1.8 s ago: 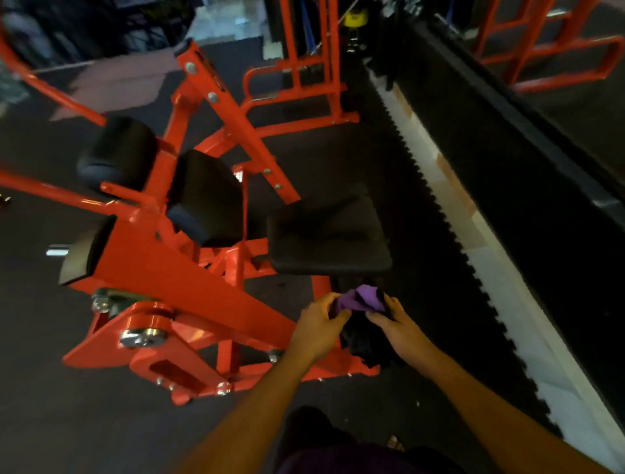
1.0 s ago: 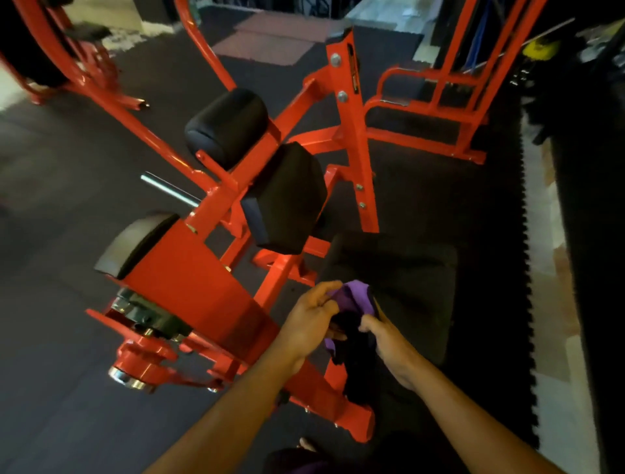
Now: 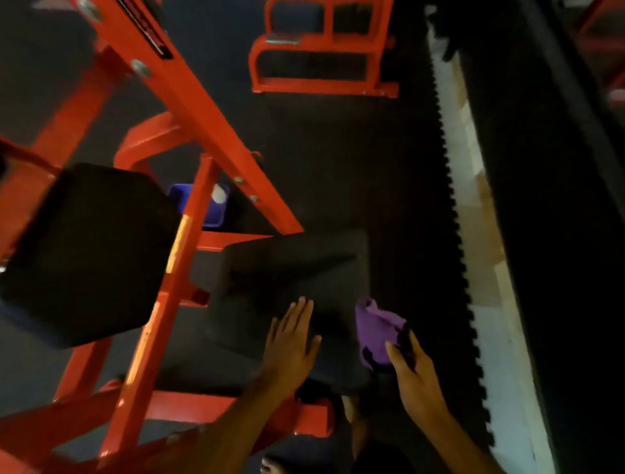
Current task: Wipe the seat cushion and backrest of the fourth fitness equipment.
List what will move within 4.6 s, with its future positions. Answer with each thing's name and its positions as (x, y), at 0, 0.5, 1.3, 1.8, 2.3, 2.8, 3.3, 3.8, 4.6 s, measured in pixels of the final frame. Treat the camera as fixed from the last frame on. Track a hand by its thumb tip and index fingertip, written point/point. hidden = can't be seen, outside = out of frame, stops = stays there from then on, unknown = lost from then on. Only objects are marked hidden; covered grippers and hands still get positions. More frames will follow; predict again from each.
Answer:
purple and black cleaning cloth: (379, 334) (348, 334) (367, 339) (372, 270) (406, 317) (432, 327) (421, 312) (408, 336) (426, 360)
left hand: (316, 335)/(306, 301) (319, 294)/(309, 270) (318, 294)/(308, 270) (318, 296)/(309, 271) (334, 294)/(328, 265) (388, 326)/(396, 310) (363, 314)/(344, 301) (347, 323)/(343, 316) (349, 330)/(335, 299)
right hand: (382, 341)/(388, 320) (349, 348)/(358, 319) (358, 325)/(370, 328) (368, 260)/(375, 260) (416, 314)/(415, 302) (462, 319)/(473, 266) (466, 292)/(477, 283) (457, 304)/(461, 298) (418, 364)/(423, 359)

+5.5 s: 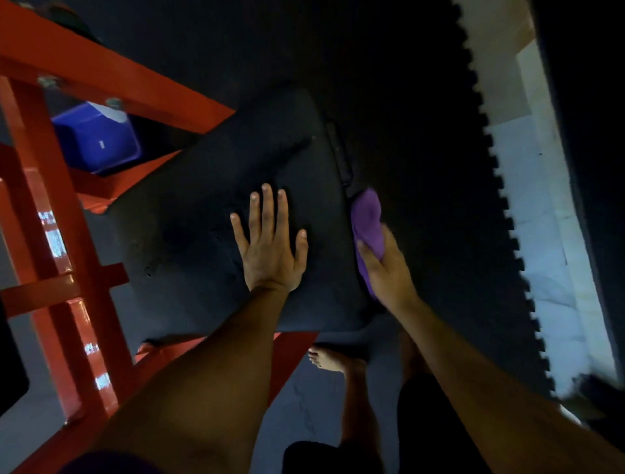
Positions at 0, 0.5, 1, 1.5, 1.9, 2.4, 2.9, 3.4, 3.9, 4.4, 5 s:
purple and black cleaning cloth: (367, 233) (363, 214) (323, 139) (337, 168) (332, 91) (267, 89) (228, 106) (190, 133) (192, 136) (120, 194) (128, 183)
left hand: (297, 229)/(274, 194) (299, 229)/(276, 195) (253, 167)/(226, 130) (252, 167)/(224, 132) (251, 166)/(224, 132) (241, 214)/(201, 215) (242, 220)/(203, 217) (243, 222)/(201, 217) (244, 223)/(201, 219) (245, 221)/(201, 218) (241, 224)/(198, 221)
right hand: (360, 246)/(367, 229) (353, 208)/(353, 199) (314, 139)/(323, 124) (324, 174)/(328, 168) (317, 93)/(326, 82) (262, 90)/(246, 87) (222, 117)/(224, 115) (192, 140)/(187, 140) (194, 141)/(190, 144) (123, 202)/(121, 209) (130, 194)/(130, 198)

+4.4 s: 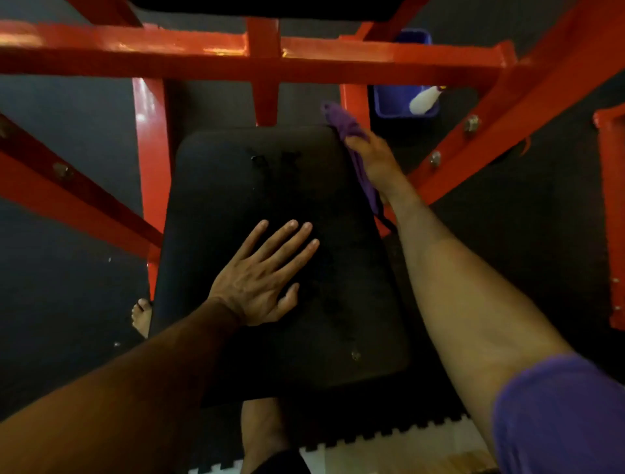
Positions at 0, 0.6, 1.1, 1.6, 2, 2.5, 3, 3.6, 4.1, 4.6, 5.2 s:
purple and black cleaning cloth: (353, 147) (363, 163) (378, 200) (382, 132) (235, 115) (302, 116) (246, 112) (171, 167) (155, 216) (150, 234) (247, 329)
left hand: (296, 282)/(309, 236) (293, 278)/(307, 234) (293, 278)/(308, 234) (286, 274)/(293, 232) (279, 271)/(288, 229) (278, 269)/(285, 224) (275, 270)/(283, 226) (248, 314)/(232, 279) (245, 320)/(232, 285) (249, 326)/(233, 286) (139, 375)/(160, 305)
right hand: (345, 148)/(338, 139) (351, 163)/(347, 156) (364, 201)/(358, 198) (364, 127)/(354, 112) (228, 118)/(219, 119) (294, 120)/(289, 122) (241, 123)/(240, 128) (161, 179)/(170, 165) (153, 231)/(161, 211) (151, 245)/(158, 228) (247, 351)/(241, 303)

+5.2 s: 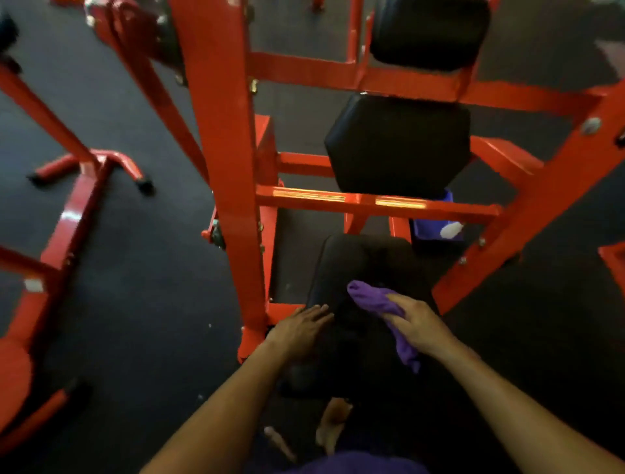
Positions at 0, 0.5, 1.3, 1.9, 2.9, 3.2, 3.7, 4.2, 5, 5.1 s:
purple and black cleaning cloth: (384, 311) (352, 359) (245, 360) (299, 295) (284, 361) (281, 314) (326, 357) (342, 380) (351, 351) (367, 365)
left hand: (321, 340)/(331, 307) (260, 316)/(282, 296) (312, 281)/(332, 295) (329, 330)/(352, 347) (331, 326)/(352, 346) (332, 325)/(353, 345) (340, 322)/(367, 334) (345, 320)/(370, 327) stops
right hand: (385, 318)/(379, 301) (351, 344)/(367, 347) (270, 372)/(264, 382) (304, 310)/(309, 321) (287, 367)/(287, 388) (287, 319)/(290, 341) (301, 343)/(326, 358) (317, 371)/(341, 377) (336, 351)/(356, 352) (345, 361)/(369, 365)

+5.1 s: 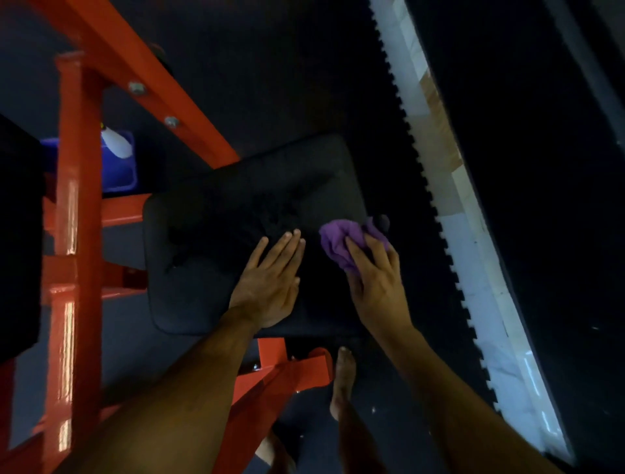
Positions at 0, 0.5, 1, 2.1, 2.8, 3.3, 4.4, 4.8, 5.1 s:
purple and black cleaning cloth: (350, 244) (307, 160) (327, 212) (321, 182) (259, 183) (254, 149) (260, 314) (258, 325) (247, 254)
left hand: (293, 279)/(298, 241) (265, 242)/(249, 207) (264, 244)/(249, 207) (233, 237)/(207, 208) (213, 244)/(187, 219) (213, 245)/(187, 220) (205, 248)/(192, 219) stops
right hand: (350, 273)/(349, 242) (303, 175)/(301, 151) (335, 237)/(325, 205) (326, 210)/(314, 178) (269, 205)/(259, 178) (263, 169)/(250, 144) (292, 315)/(271, 316) (286, 331)/(261, 329) (272, 264)/(252, 255)

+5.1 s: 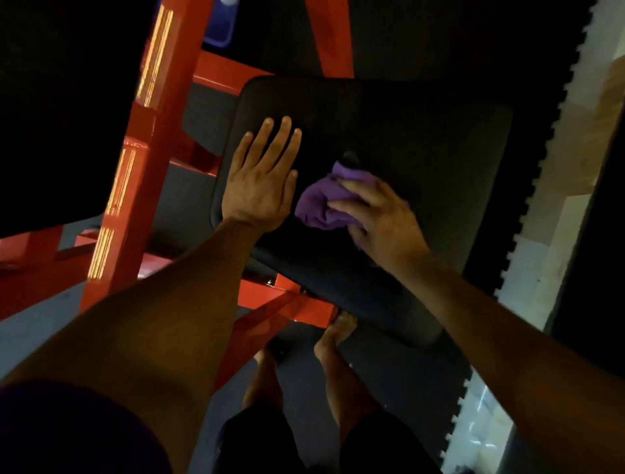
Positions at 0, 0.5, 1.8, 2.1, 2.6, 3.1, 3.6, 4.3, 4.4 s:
purple and black cleaning cloth: (332, 200) (309, 269) (341, 118) (236, 108) (310, 124) (218, 184) (214, 200) (229, 208) (248, 240)
left hand: (290, 168)/(288, 129) (289, 170)/(288, 132) (281, 214)/(236, 201) (280, 216)/(236, 202) (290, 231)/(247, 219) (371, 279)/(335, 256) (372, 278)/(339, 256) stops
right hand: (354, 225)/(337, 205) (320, 289)/(304, 270) (360, 141)/(331, 118) (260, 120)/(229, 103) (321, 134)/(286, 111) (240, 192)/(214, 180) (243, 202)/(218, 208) (264, 206)/(240, 215) (284, 231)/(260, 248)

